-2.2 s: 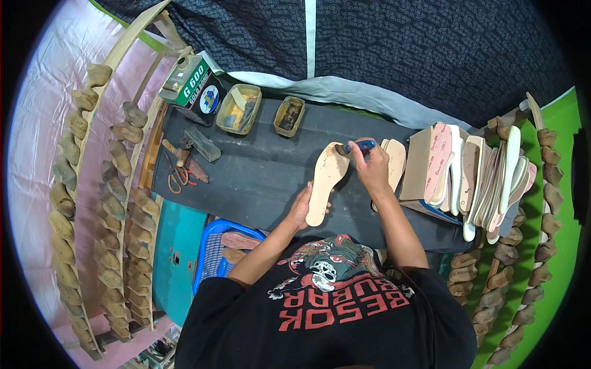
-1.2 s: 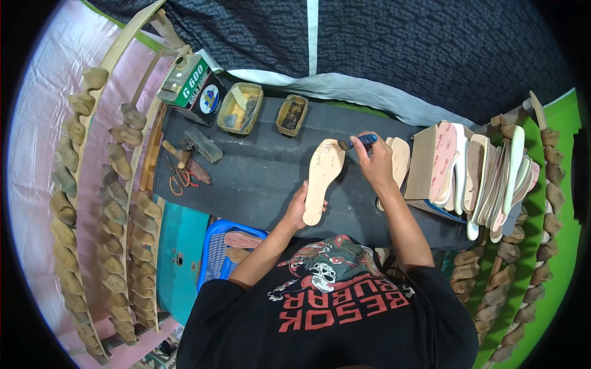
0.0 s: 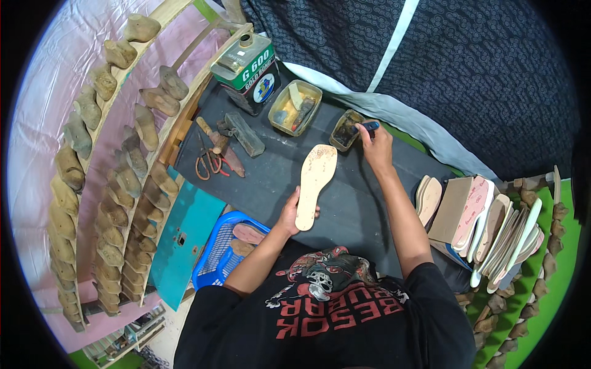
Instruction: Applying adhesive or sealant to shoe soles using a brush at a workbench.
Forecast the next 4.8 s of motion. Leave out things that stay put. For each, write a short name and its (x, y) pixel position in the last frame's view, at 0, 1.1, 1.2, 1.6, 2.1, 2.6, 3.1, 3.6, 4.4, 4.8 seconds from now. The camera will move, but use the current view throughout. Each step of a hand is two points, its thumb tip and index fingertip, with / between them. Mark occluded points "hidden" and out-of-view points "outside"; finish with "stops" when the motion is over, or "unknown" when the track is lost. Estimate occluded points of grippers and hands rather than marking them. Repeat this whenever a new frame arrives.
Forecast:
beige shoe sole: (313, 185) (351, 191) (352, 191) (361, 194) (368, 197) (368, 207) (370, 206) (372, 200) stops
blue-handled brush: (365, 128) (402, 177) (397, 186) (411, 188) (410, 202) (414, 197) (411, 202) (408, 209) (422, 197) (416, 200)
left hand: (296, 188)/(313, 192) (334, 190)/(349, 198) (336, 190)/(351, 197) (345, 191)/(358, 200) (351, 193)/(365, 203) (355, 204)/(366, 213) (357, 203)/(368, 210) (358, 195)/(369, 203) stops
right hand: (360, 127)/(365, 127) (399, 175)/(403, 177) (396, 183)/(399, 185) (409, 185)/(412, 187) (410, 198)/(413, 200) (411, 195)/(415, 196) (407, 201)/(413, 201) (406, 208)/(412, 207) (418, 196)/(424, 195) (414, 199)/(420, 198)

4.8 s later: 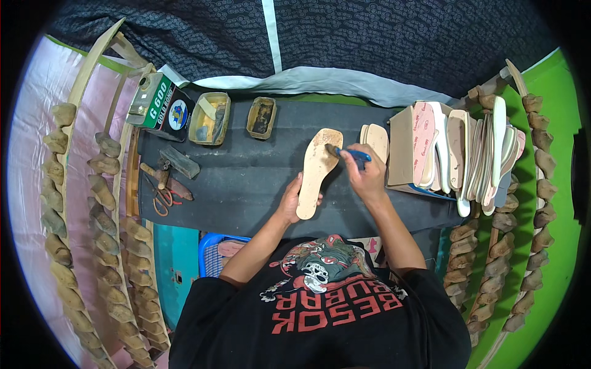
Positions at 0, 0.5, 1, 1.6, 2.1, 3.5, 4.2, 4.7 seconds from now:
beige shoe sole: (316, 172) (318, 172) (318, 172) (320, 169) (320, 167) (323, 174) (311, 172) (284, 178)
blue-handled brush: (348, 154) (350, 158) (355, 153) (358, 153) (359, 148) (354, 147) (335, 154) (289, 116)
left hand: (297, 173)/(316, 177) (299, 174)/(317, 178) (303, 174)/(318, 172) (305, 174)/(319, 169) (303, 172)/(320, 170) (308, 177)/(319, 166) (297, 173)/(307, 160) (269, 183)/(279, 170)
right hand: (345, 154)/(351, 151) (345, 159)/(353, 156) (351, 149)/(355, 149) (352, 147)/(357, 150) (354, 141)/(359, 145) (348, 147)/(350, 146) (329, 154)/(333, 152) (286, 118)/(286, 116)

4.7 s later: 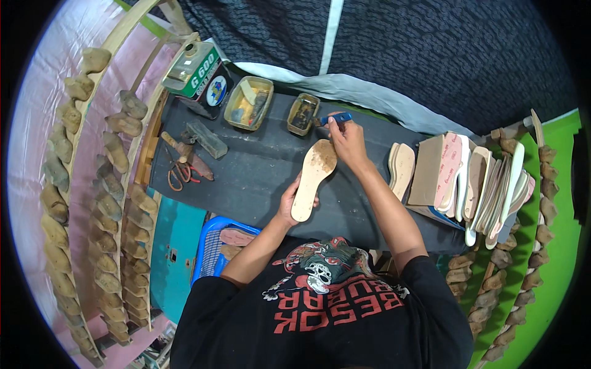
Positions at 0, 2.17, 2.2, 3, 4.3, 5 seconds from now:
blue-handled brush: (333, 119) (350, 144) (347, 147) (347, 160) (354, 157) (359, 159)
left hand: (297, 180)/(307, 169) (302, 178)/(316, 165) (302, 178)/(316, 165) (309, 173)/(320, 161) (310, 175)/(325, 164) (308, 170)/(324, 163)
right hand: (330, 121)/(330, 119) (352, 140)/(348, 139) (350, 142)/(346, 141) (343, 164)/(343, 160) (351, 158)/(351, 153) (360, 159)/(359, 155)

